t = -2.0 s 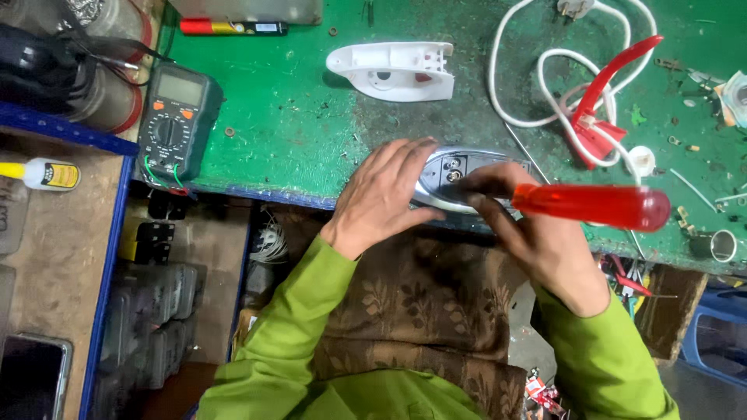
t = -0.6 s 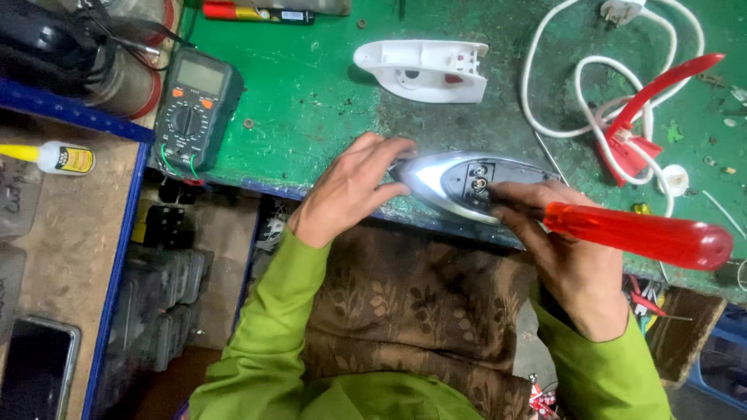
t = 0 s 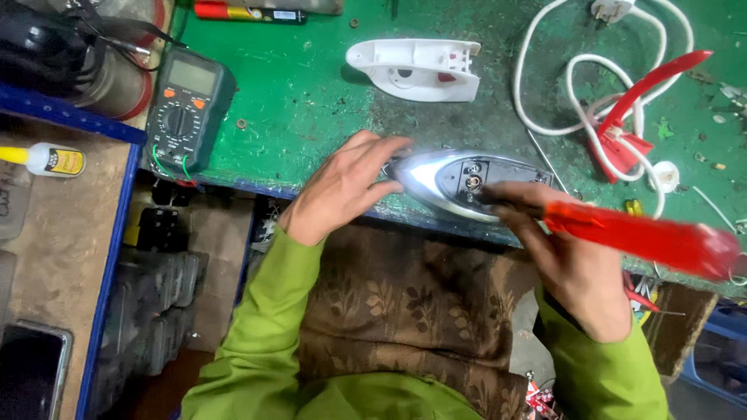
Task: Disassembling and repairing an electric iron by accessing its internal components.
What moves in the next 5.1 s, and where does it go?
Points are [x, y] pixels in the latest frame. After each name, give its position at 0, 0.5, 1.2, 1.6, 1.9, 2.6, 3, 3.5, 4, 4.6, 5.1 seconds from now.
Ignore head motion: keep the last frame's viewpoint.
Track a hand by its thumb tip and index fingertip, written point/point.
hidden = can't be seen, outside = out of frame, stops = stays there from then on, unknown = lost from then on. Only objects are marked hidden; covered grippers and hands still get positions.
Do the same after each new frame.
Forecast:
red-handled screwdriver: [589, 225] [601, 227] [577, 223] [648, 260] [700, 313] [610, 210] [607, 212] [583, 184] [587, 167] [698, 304] [617, 316]
left hand: [405, 188]/[409, 143] [385, 180]/[379, 162] [387, 171]/[382, 165] [388, 186]/[383, 147] [465, 244]/[480, 140] [465, 227]/[476, 145] [466, 229]/[475, 139] [471, 231]/[474, 137] [468, 230]/[472, 136] [350, 158]/[357, 123] [340, 175]/[337, 170]
right hand: [505, 218]/[493, 191] [555, 255]/[547, 233] [539, 251]/[535, 230] [580, 276]/[565, 259] [591, 270]/[572, 250] [516, 208]/[513, 193] [514, 209]/[508, 192] [491, 201]/[503, 185] [489, 189]/[495, 181] [593, 278]/[607, 266] [528, 307]/[527, 292]

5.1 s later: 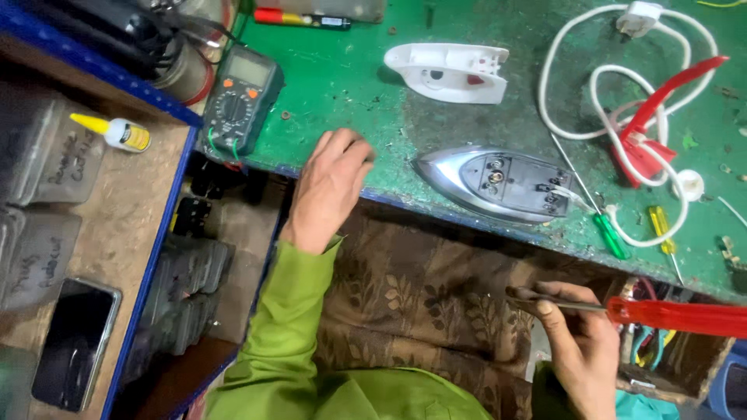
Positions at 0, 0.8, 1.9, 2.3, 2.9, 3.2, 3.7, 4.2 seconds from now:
red-handled screwdriver: [636, 313] [650, 348] [740, 295] [657, 148] [639, 144] [636, 134] [630, 139] [622, 110]
small metal screw: hidden [471, 250] [519, 225] [511, 147] [501, 149] [501, 143] hidden hidden
left hand: [371, 164]/[368, 159] [471, 256]/[470, 247] [482, 247]/[467, 166] [472, 223]/[476, 135] [475, 211]/[479, 130] [475, 210]/[479, 131] stops
right hand: [546, 302]/[546, 288] [557, 306]/[560, 299] [605, 270]/[629, 247] [558, 159]/[571, 142] [550, 157]/[558, 145] [550, 149]/[554, 135] [519, 144]/[535, 139] [513, 154]/[513, 139]

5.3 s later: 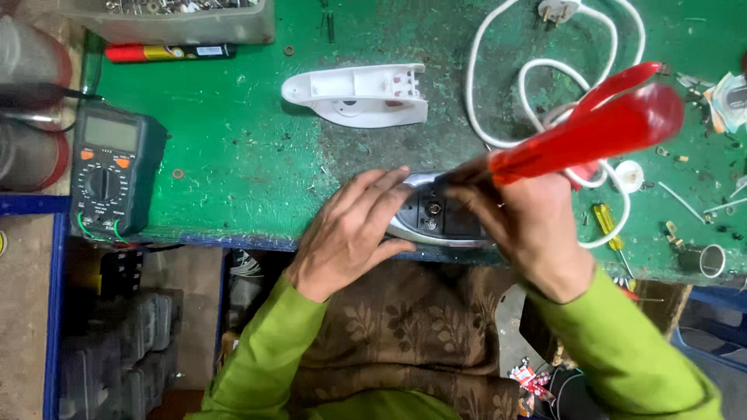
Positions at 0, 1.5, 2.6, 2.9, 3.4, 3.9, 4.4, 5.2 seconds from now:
red-handled screwdriver: [554, 148] [541, 167] [552, 167] [546, 165] [582, 248] [543, 234] [512, 238] [433, 328]
left hand: [415, 250]/[407, 190] [416, 249]/[407, 192] [417, 250]/[409, 190] [417, 249]/[408, 190] [419, 251]/[408, 188] [419, 251]/[409, 186] [417, 254]/[410, 186] [376, 251]/[370, 199]
right hand: [449, 194]/[457, 179] [443, 191]/[459, 179] [460, 200]/[452, 186] [451, 194]/[457, 184] [472, 246]/[472, 226] [449, 245]/[456, 220] [446, 242]/[441, 230] [480, 307]/[477, 291]

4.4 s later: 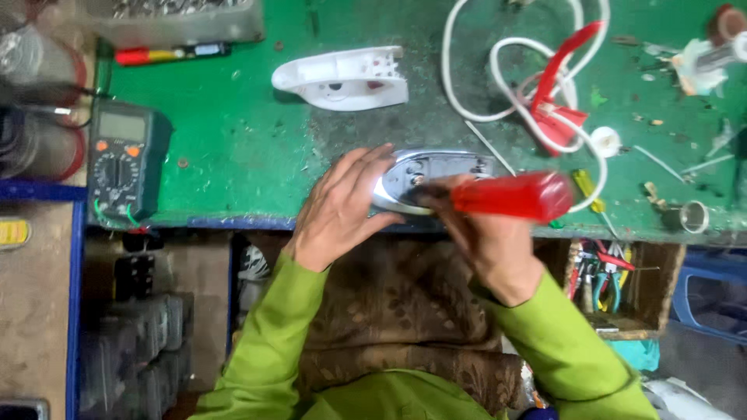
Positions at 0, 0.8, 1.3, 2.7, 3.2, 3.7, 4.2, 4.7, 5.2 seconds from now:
red-handled screwdriver: [490, 196] [427, 294] [427, 294] [405, 285] [595, 338] [648, 375] [637, 367] [625, 370] [721, 414]
green-handled screwdriver: [496, 154] [496, 154] [506, 172] [522, 153] stops
small metal screw: hidden hidden hidden hidden hidden [449, 304] [442, 289] [453, 294] [503, 306]
left hand: [406, 222]/[395, 157] [367, 219]/[356, 167] [345, 256]/[334, 239] [300, 185]/[298, 164] [321, 208]/[332, 203] [444, 301]/[444, 290] [440, 292]/[443, 283] [454, 299]/[451, 292] [510, 284]/[521, 244]
right hand: [429, 203]/[424, 193] [475, 278]/[471, 263] [543, 208]/[564, 201] [458, 296]/[453, 284] [498, 337]/[500, 332] [523, 336]/[526, 330] [520, 323]/[523, 322] [516, 325]/[519, 319] [586, 346]/[585, 335]

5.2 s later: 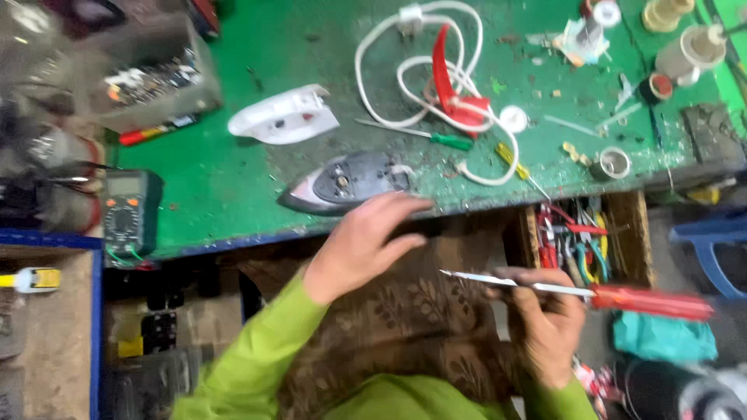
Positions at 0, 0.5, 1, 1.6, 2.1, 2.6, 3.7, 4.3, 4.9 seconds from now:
red-handled screwdriver: [595, 296] [628, 333] [623, 325] [586, 299] [574, 286] [576, 296] [566, 298] [567, 297] [561, 299]
white power cord with plug: [426, 82] [425, 81] [434, 67] [426, 82] [447, 102] [419, 114] stops
red plastic iron handle cover: [453, 98] [453, 98] [430, 79] [433, 89] [436, 95] [444, 107] stops
small metal screw: [445, 272] [464, 283] [461, 281] [444, 268] [443, 264] [441, 267] stops
left hand: [426, 240]/[432, 208] [470, 169]/[468, 169] [451, 155]/[450, 155] [415, 155]/[409, 154] [420, 136]/[417, 139] [393, 144]/[397, 140] [380, 163]/[388, 159] [391, 164]/[387, 163] [392, 165]/[387, 164]
right hand: [520, 289]/[521, 282] [537, 306]/[540, 302] [533, 303]/[538, 296] [520, 288]/[528, 281] [516, 281]/[524, 273] [512, 284]/[520, 277] [508, 283]/[514, 274] stops

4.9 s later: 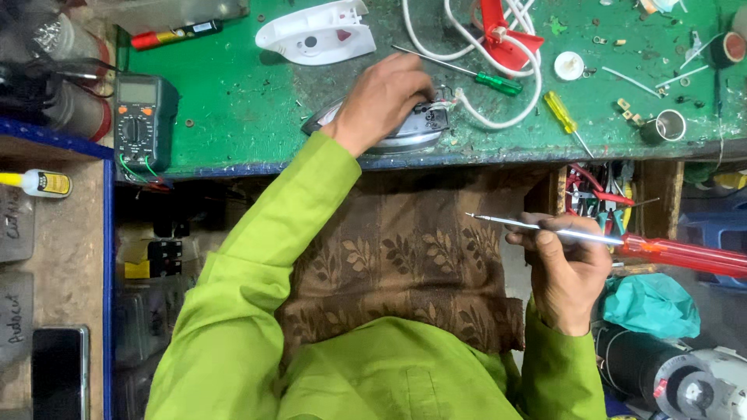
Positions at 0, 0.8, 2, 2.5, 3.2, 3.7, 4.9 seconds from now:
red-handled screwdriver: [622, 244] [651, 227] [650, 108] [639, 100] [711, 219] [691, 217] [601, 73]
white power cord with plug: [479, 41] [514, 59] [507, 42] [513, 37] [569, 38] [519, 23] [490, 10]
red plastic iron handle cover: [502, 37] [505, 37] [501, 18] [494, 13] [486, 2] [497, 14] outside
small metal screw: [468, 213] [481, 198] [470, 117] [468, 114] [524, 179] [521, 182] [447, 92]
left hand: [433, 97]/[426, 97] [463, 78]/[463, 70] [457, 102]/[451, 94] [474, 87]/[468, 90] [546, 99]/[551, 98] [469, 82]/[468, 76] [459, 90]/[450, 79]
right hand: [542, 233]/[549, 226] [560, 218]/[570, 209] [542, 118]/[552, 108] [545, 110]/[559, 105] [614, 201]/[630, 198] [608, 205]/[623, 200] [509, 90]/[516, 79]

